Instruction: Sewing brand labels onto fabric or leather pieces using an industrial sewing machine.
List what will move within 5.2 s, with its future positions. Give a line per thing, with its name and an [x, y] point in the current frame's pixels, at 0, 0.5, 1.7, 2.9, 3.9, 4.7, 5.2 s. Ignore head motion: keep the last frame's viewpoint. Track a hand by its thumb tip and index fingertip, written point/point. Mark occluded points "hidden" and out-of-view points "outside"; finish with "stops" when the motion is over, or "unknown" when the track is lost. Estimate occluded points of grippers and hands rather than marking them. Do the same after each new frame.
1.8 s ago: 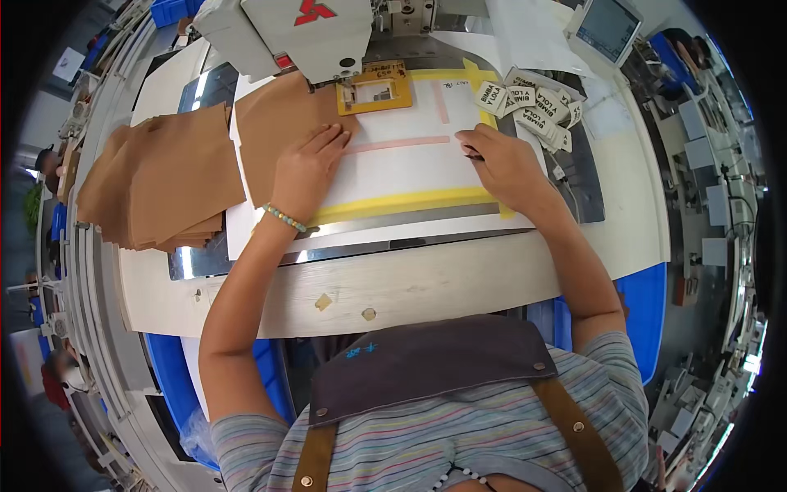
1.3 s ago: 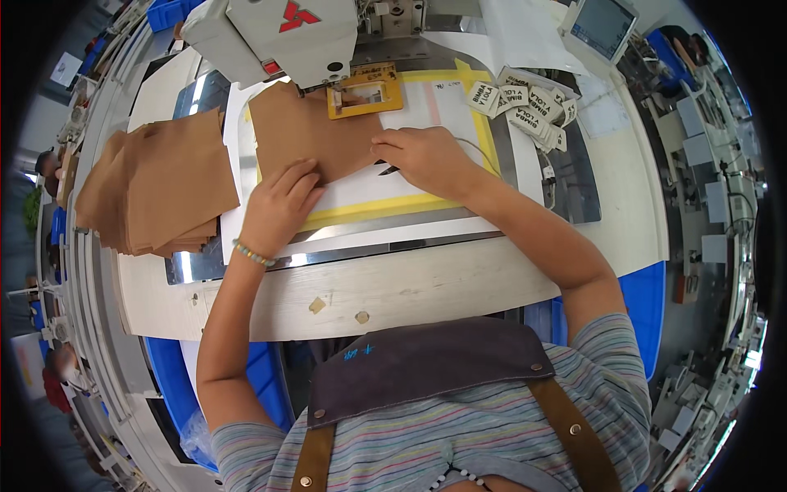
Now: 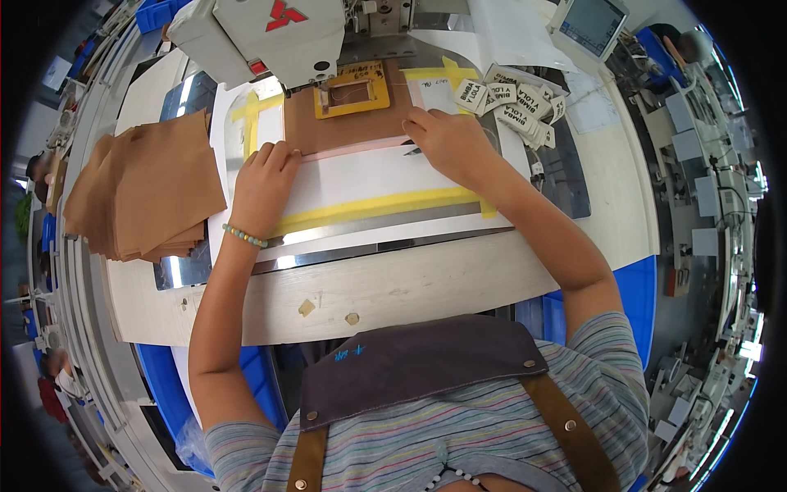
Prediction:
white brand label: [470, 93] [470, 93] [470, 93] [468, 74] [370, 146] [348, 100] [351, 99]
black thread snips: [412, 148] [431, 159] [438, 170] [478, 103] hidden hidden hidden
left hand: [287, 171]/[293, 156] [301, 177]/[297, 140] [296, 188]/[295, 154] [329, 168]/[332, 138] [350, 135]/[354, 132] [335, 139]/[334, 104] [336, 135]/[339, 106]
right hand: [428, 140]/[417, 133] [440, 152]/[412, 127] [442, 157]/[420, 135] [465, 91]/[462, 79] [369, 137]/[370, 131] [345, 89]/[349, 87] [386, 92]/[369, 86]

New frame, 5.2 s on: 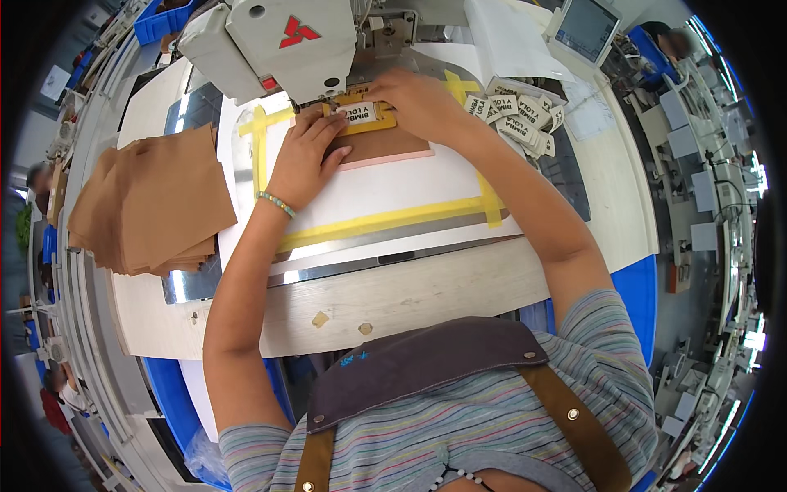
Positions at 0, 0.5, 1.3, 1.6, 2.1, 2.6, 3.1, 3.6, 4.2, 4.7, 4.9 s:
white brand label: [357, 114] [353, 115] [348, 115] [350, 116] [351, 116] [347, 110] [350, 100] [357, 100] [327, 118] stops
white brand label: [477, 107] [477, 107] [477, 107] [477, 107] [477, 107] [477, 107] [477, 107] [458, 112] [436, 119] stops
black thread snips: hidden hidden hidden [378, 137] [378, 138] [374, 130] [416, 124] [467, 121] [459, 128] stops
left hand: [343, 149]/[345, 121] [340, 147]/[342, 122] [315, 168]/[310, 143] [314, 173]/[310, 147] [310, 178]/[306, 153] [307, 178]/[304, 153] [304, 159]/[304, 133] [325, 141]/[325, 116] [318, 141]/[327, 120] [323, 147]/[328, 122] [321, 149]/[326, 126]
right hand: [391, 107]/[373, 101] [388, 124]/[366, 116] [377, 137]/[347, 122] [376, 136]/[348, 122] [377, 136]/[349, 123] [372, 125]/[347, 118] [376, 111]/[352, 105] [463, 109]/[442, 94] [454, 118]/[436, 108] [448, 122]/[432, 116] [449, 123]/[432, 117]

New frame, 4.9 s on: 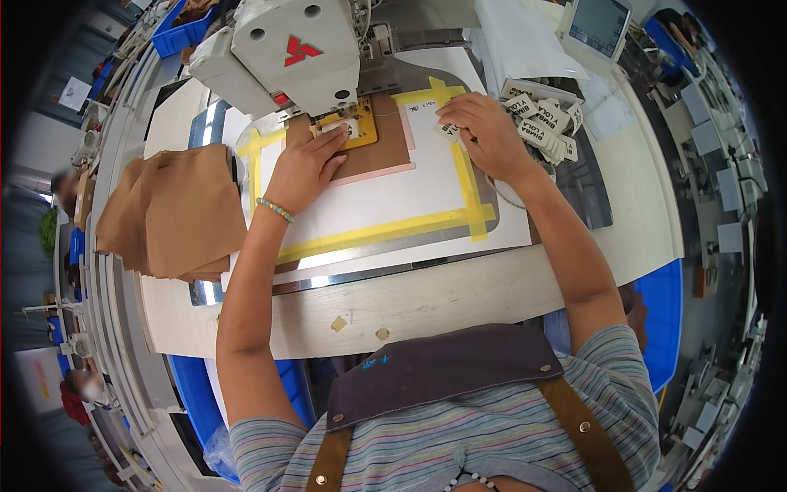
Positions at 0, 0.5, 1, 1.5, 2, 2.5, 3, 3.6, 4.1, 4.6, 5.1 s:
brown fabric piece: [353, 139] [353, 139] [353, 139] [353, 139] [384, 140] [278, 224] [222, 262] [175, 403] [228, 417] [222, 461] [222, 461]
white brand label: [343, 129] [341, 120] [338, 117] [338, 117] [370, 117] [258, 196] [243, 214] [173, 401] [230, 417] [219, 462] [219, 462]
white brand label: [449, 128] [444, 116] [440, 103] [448, 104] [448, 104] [448, 104] hidden hidden hidden hidden hidden
black thread snips: [472, 138] [474, 138] [475, 136] [432, 146] [441, 132] [383, 142] hidden hidden [491, 133] stops
blue plastic bin: [221, 412] [221, 412] [221, 412] [221, 412] [221, 412] [221, 412] [221, 412] [221, 412] [221, 412] [221, 412] [229, 453]
crumpled clear plastic bag: [218, 450] [218, 450] [218, 450] [218, 450] [218, 450] [218, 450] [218, 450] [218, 450] [218, 450] [227, 474] outside
left hand: [341, 158]/[345, 135] [343, 149]/[348, 126] [299, 132]/[302, 121] [297, 143]/[282, 124] [330, 147]/[319, 142] [234, 236]/[224, 254] [219, 246]/[216, 235] [187, 409]/[175, 403] [250, 418]/[233, 419] [258, 457]/[247, 463] [285, 404]/[279, 416]
right hand: [465, 128]/[448, 123] [464, 126]/[449, 122] [463, 124]/[443, 114] [430, 147]/[415, 126] [442, 142]/[435, 123] [392, 155]/[383, 139] [334, 160]/[338, 157] [485, 122]/[475, 115] [476, 137]/[470, 128] [475, 136]/[470, 122] [479, 133]/[474, 119]

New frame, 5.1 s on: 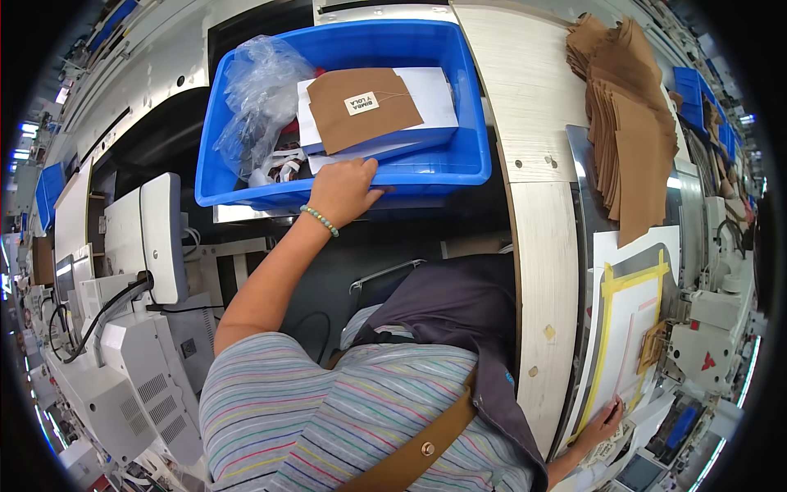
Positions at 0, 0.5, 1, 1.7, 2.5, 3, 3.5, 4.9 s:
brown fabric piece: [363, 108] [363, 108] [363, 108] [264, 117] [257, 120] [252, 135] stops
white brand label: [362, 103] [362, 103] [362, 103] [262, 116] [253, 116] [249, 132] stops
blue plastic bin: [344, 113] [327, 129] [273, 134] [266, 125] [266, 125] [266, 125] [266, 151] [238, 137]
left hand: [387, 191]/[364, 178] [340, 191]/[312, 184] [285, 189]/[261, 178] [238, 120]/[216, 134] [302, 131]/[288, 96] [262, 148]/[191, 166] [261, 212]/[211, 227] [157, 159]/[153, 151]

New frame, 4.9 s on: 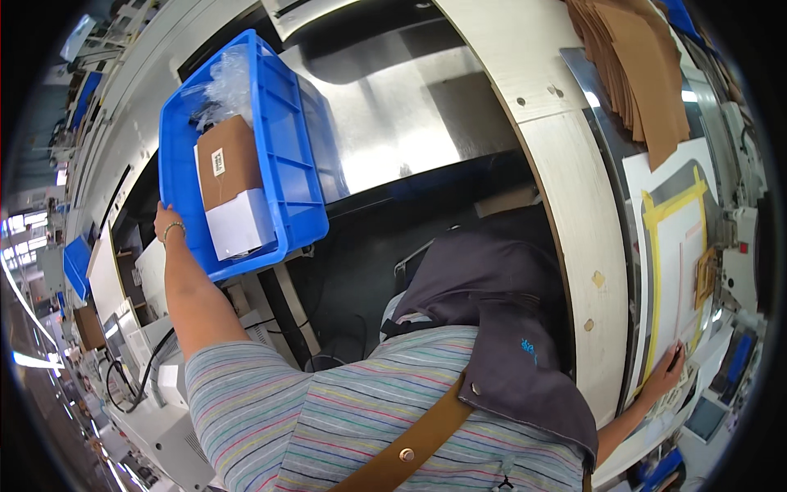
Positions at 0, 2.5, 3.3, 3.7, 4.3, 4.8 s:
brown fabric piece: [228, 161] [228, 161] [228, 161] [228, 161] [246, 148] [252, 25]
white brand label: [218, 161] [218, 161] [218, 161] [218, 161] [239, 147] [247, 14]
left hand: [168, 204]/[162, 199] [342, 228]/[354, 223] [538, 156]/[549, 138] [537, 146]/[539, 123] [231, 161]/[207, 177] [242, 33]/[242, 30]

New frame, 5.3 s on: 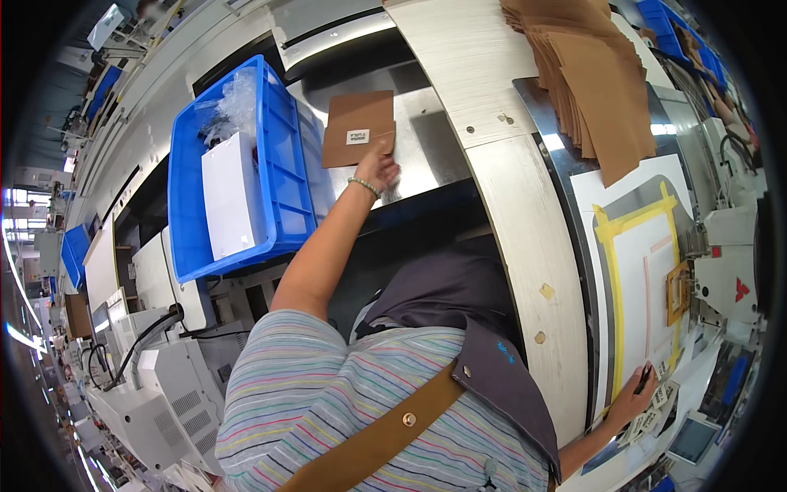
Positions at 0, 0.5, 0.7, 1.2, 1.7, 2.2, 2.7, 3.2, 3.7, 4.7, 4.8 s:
brown fabric piece: [612, 105] [612, 105] [612, 105] [612, 105] [608, 101] [616, 92] [646, 189] [655, 210] [665, 239] [666, 288] [666, 288]
black thread snips: [642, 380] [641, 383] [640, 374] [638, 385] [647, 463] [658, 366] [633, 349] [634, 269] [644, 299] [644, 332] [645, 334]
blue plastic bin: [242, 172] [249, 170] [252, 178] [455, 206] stops
left hand: [380, 140]/[383, 148] [264, 133]/[265, 115] [249, 139]/[253, 121] [270, 119]/[270, 100] [581, 151]/[609, 159] [627, 113]/[633, 109] [638, 233]/[647, 231] [625, 237]/[632, 240] [622, 199]/[634, 206] [630, 264]/[642, 272] [630, 263]/[641, 272]
right hand: [643, 372]/[650, 367] [642, 374]/[649, 368] [638, 368]/[646, 363] [636, 368]/[645, 364] [668, 453]/[676, 445] [656, 368]/[663, 355] [634, 349]/[639, 334] [641, 275]/[647, 261] [650, 304]/[655, 300] [647, 342]/[650, 338] [648, 344]/[651, 339]

